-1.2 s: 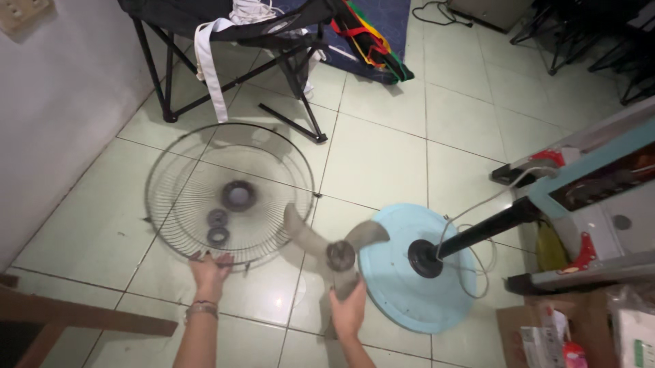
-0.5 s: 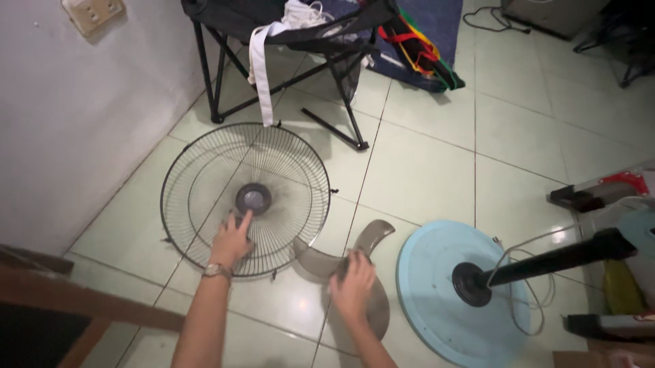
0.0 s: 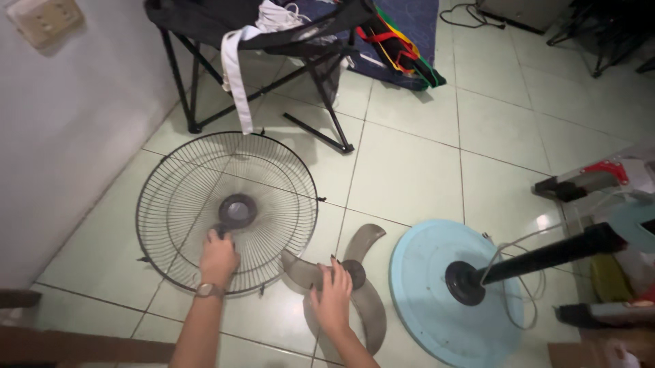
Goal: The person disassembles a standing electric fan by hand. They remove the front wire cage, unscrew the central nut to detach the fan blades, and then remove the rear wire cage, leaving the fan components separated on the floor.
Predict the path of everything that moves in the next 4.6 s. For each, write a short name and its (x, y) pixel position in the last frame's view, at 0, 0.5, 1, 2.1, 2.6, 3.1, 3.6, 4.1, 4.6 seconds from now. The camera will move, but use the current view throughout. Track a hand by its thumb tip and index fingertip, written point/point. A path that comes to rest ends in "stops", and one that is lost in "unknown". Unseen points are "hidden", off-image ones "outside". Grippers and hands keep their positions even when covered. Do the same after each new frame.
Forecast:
black wire rear cage with open hub: hidden hidden hidden outside hidden hidden (307, 92) (291, 250) (259, 270)
gray hexagonal ring nut: (220, 235) (301, 325) hidden hidden hidden hidden (258, 332) stops
round gray blade cap: (221, 229) (306, 298) hidden hidden hidden hidden (294, 363) stops
left hand: (234, 250)/(228, 234) (307, 341)/(311, 311) (286, 340)/(300, 316) outside unknown
right hand: (314, 288)/(322, 264) (315, 294)/(311, 286) (335, 296)/(333, 290) outside unknown

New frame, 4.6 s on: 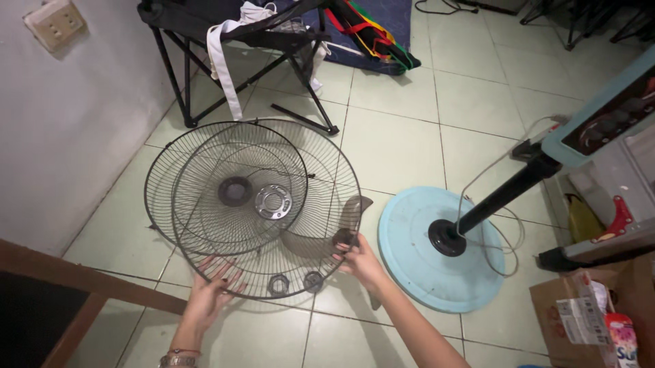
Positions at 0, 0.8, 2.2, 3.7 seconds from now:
black wire rear cage with open hub: (272, 202) (239, 197) (231, 198) (227, 73)
left hand: (225, 284)/(213, 255) (215, 262)/(210, 252) (246, 264)/(242, 258) unknown
right hand: (347, 256)/(350, 232) (318, 245)/(315, 238) (335, 247)/(333, 242) (345, 176)/(324, 176)

